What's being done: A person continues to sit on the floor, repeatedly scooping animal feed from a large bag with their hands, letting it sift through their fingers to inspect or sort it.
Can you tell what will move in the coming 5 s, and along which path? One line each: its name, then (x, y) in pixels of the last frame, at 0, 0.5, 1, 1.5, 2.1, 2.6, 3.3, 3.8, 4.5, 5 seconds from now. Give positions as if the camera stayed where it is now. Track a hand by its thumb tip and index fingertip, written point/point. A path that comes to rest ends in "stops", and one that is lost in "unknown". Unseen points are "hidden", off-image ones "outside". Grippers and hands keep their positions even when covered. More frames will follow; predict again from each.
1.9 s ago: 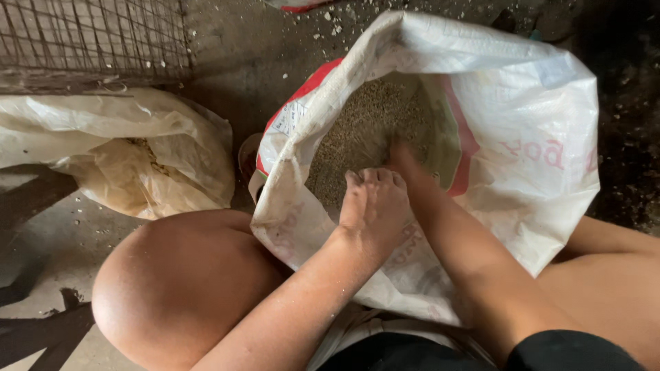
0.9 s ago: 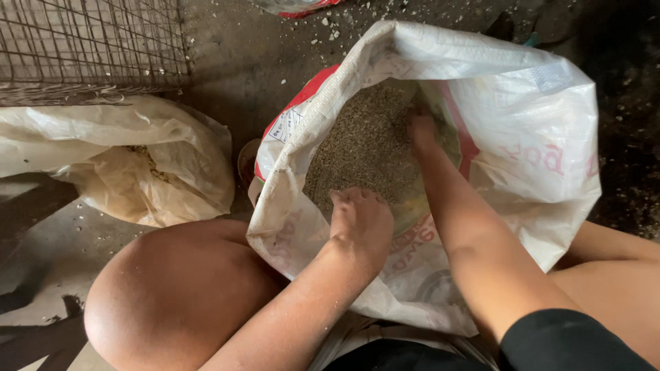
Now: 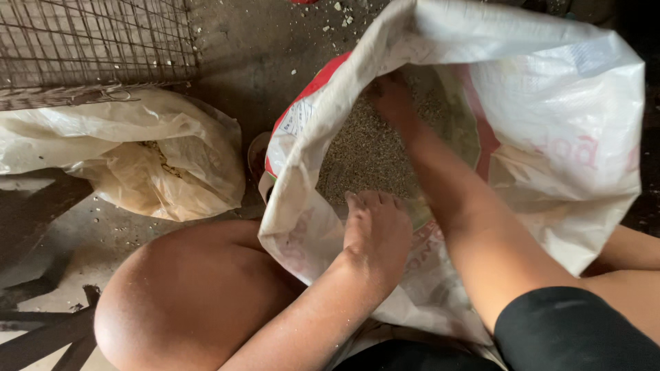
handful of grainy animal feed: hidden hidden (428, 146) (464, 200) (492, 190) (519, 209) (516, 208) (493, 195) (479, 179) (523, 210)
left hand: (399, 231)/(386, 205) (404, 232)/(390, 206) (420, 187)/(406, 171) (467, 194)/(442, 166) (453, 193)/(438, 175) (464, 193)/(445, 186) (472, 202)/(451, 195) (465, 204)/(474, 184) (448, 200)/(459, 161) (482, 208)/(472, 213)
right hand: (365, 84)/(370, 66) (361, 128)/(368, 101) (414, 159)/(399, 122) (477, 191)/(456, 167) (499, 187)/(496, 138) (540, 195)/(520, 176) (515, 201)/(510, 180) (512, 208)/(505, 171) (510, 185)/(505, 154) (556, 188)/(519, 169)

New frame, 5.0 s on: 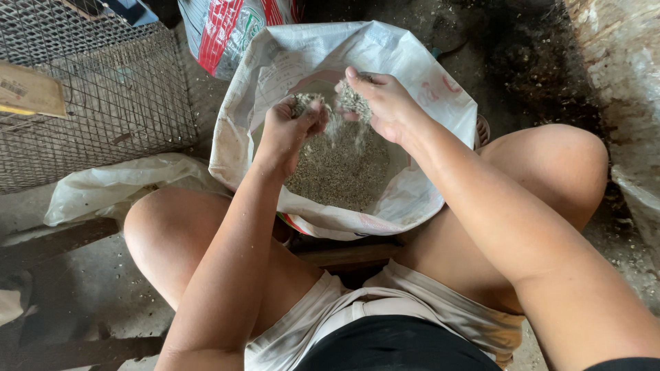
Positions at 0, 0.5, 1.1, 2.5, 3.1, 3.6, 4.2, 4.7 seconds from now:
left hand: (319, 102)/(319, 109) (319, 99)/(313, 112) (317, 110)/(315, 108) (311, 109)/(315, 114) (294, 121)/(311, 104) (311, 120)/(316, 108) (312, 126)/(306, 104) (299, 124)/(299, 94)
right hand: (345, 74)/(340, 83) (343, 77)/(341, 87) (339, 82)/(339, 92) (338, 85)/(352, 101) (347, 96)/(329, 88) (348, 103)/(334, 97) (375, 126)/(371, 126) (355, 139)/(357, 137)

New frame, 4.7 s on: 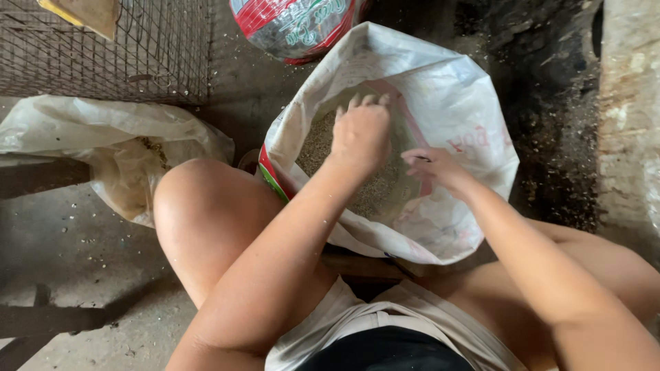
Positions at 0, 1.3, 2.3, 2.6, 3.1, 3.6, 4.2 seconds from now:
handful of grainy animal feed: hidden hidden (419, 154) (413, 154) (432, 148) (445, 142) (435, 141)
left hand: (379, 131)/(386, 101) (380, 171)/(378, 152) (393, 123)/(397, 139) (395, 130)/(393, 140) (400, 135)/(393, 135) (417, 138)/(405, 138) (398, 129)/(386, 118)
right hand: (408, 158)/(404, 155) (327, 166)/(345, 139) (414, 126)/(403, 132) (433, 149)/(428, 138) (436, 130)/(428, 122) (437, 137)/(436, 132) (446, 138)/(446, 133)

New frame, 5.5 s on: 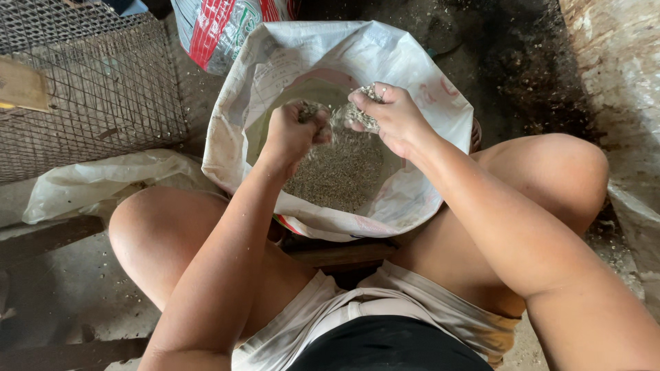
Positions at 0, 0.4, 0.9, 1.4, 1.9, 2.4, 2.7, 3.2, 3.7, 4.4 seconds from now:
large white woven feed sack: (337, 131) (337, 131) (337, 131) (337, 131) (337, 131) (337, 131) (337, 131) (330, 143) (342, 158) (335, 135)
left hand: (326, 111)/(323, 112) (321, 114)/(321, 108) (315, 117)/(317, 107) (313, 118)/(319, 111) (307, 128)/(316, 118) (299, 137)/(298, 123) (305, 148)/(306, 138) (316, 147)/(318, 138) (305, 121)/(302, 111) (273, 101)/(270, 90)
right hand: (353, 94)/(352, 97) (356, 103)/(347, 90) (350, 99)/(341, 98) (354, 114)/(338, 104) (357, 106)/(348, 104) (364, 106)/(353, 100) (373, 166)/(368, 164) (341, 202)/(345, 204) (331, 280)/(333, 280) (294, 166)/(294, 167)

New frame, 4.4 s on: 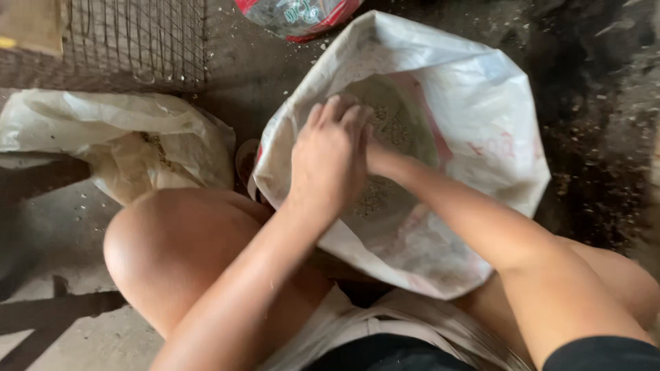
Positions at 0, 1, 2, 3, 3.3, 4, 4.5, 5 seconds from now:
handful of grainy animal feed: hidden hidden (404, 149) (435, 187) (457, 199) (444, 177) (447, 173) (447, 181)
left hand: (368, 130)/(367, 115) (370, 185)/(371, 172) (381, 111)/(366, 101) (408, 139)/(400, 144) (417, 127)/(405, 158) (394, 124)/(402, 138) (405, 134)/(400, 134) (407, 144)/(398, 144)
right hand: (340, 178)/(338, 177) (349, 122)/(365, 124) (384, 121)/(388, 107) (471, 148)/(438, 160) (492, 149)/(468, 182) (462, 151)/(441, 143) (448, 153)/(475, 144) (452, 168)/(447, 172)

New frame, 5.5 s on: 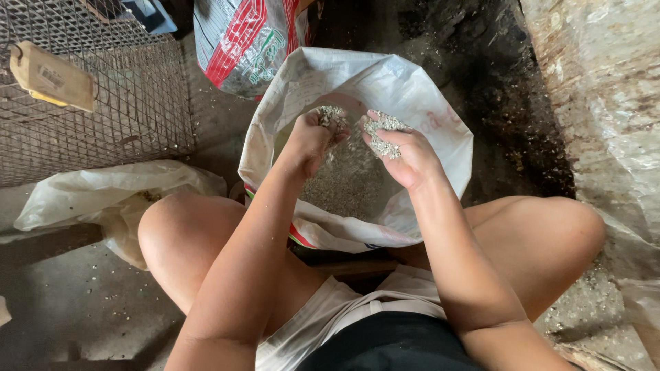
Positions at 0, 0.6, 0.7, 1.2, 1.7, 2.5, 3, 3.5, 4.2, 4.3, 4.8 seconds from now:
left hand: (336, 122)/(325, 114) (343, 118)/(342, 121) (345, 118)/(343, 122) (338, 113)/(344, 114) (349, 120)/(347, 125) (351, 127)/(339, 118) (345, 127)/(339, 122) (323, 112)/(323, 113) (331, 120)/(334, 115) (328, 120)/(333, 111) (324, 124)/(332, 107)
right hand: (372, 129)/(371, 117) (380, 119)/(375, 126) (382, 116)/(377, 126) (399, 106)/(371, 112) (385, 124)/(378, 116) (384, 124)/(376, 121) (376, 135)/(373, 127) (380, 123)/(376, 121) (384, 114)/(376, 120) (392, 111)/(376, 120) (373, 130)/(367, 110)

